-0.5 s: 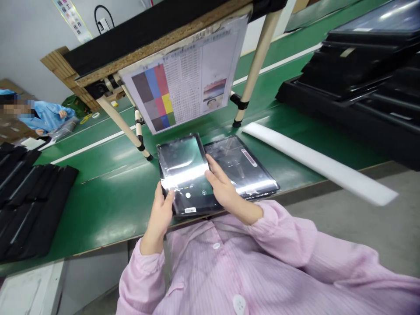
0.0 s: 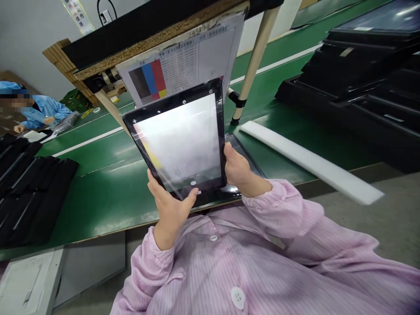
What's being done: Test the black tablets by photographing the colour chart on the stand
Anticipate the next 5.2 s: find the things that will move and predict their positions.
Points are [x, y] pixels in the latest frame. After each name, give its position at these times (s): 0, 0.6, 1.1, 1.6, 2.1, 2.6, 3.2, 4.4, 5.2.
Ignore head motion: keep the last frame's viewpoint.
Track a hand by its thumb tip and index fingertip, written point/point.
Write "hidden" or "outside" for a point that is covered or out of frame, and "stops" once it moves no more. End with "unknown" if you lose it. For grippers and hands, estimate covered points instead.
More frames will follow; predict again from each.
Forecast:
black tablet: [180, 142] [182, 140] [180, 141] [192, 167] [190, 162] [186, 173] [185, 179] [188, 174] [183, 176]
black tablet: [240, 157] [240, 157] [240, 157] [240, 157] [240, 157] [240, 157] [240, 157] [240, 157] [226, 151]
left hand: [195, 187]/[147, 169] [196, 184]/[149, 172] [195, 188]/[152, 173] [158, 182]/[155, 172] [162, 184]/[159, 174] [164, 185]/[162, 179] [164, 181]/[163, 177] [194, 181]/[194, 173] [177, 204]/[163, 181]
right hand: [224, 142]/[200, 147] [228, 142]/[200, 145] [229, 143]/[202, 146] [228, 114]/[217, 137] [214, 118]/[212, 135] [197, 139]/[197, 148] [243, 147]/[234, 152] [260, 155]/[249, 156] [236, 152]/[238, 153]

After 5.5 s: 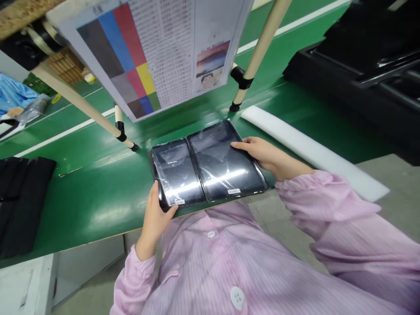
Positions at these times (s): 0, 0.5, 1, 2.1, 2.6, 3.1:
black tablet: [177, 173] [167, 178] hidden [406, 152] hidden outside
black tablet: [226, 161] [199, 170] [179, 172] outside hidden outside
left hand: [173, 203]/[156, 180] [151, 181]/[149, 173] unknown
right hand: [227, 145]/[236, 147] [210, 150]/[216, 142] [187, 158]/[190, 145] outside unknown

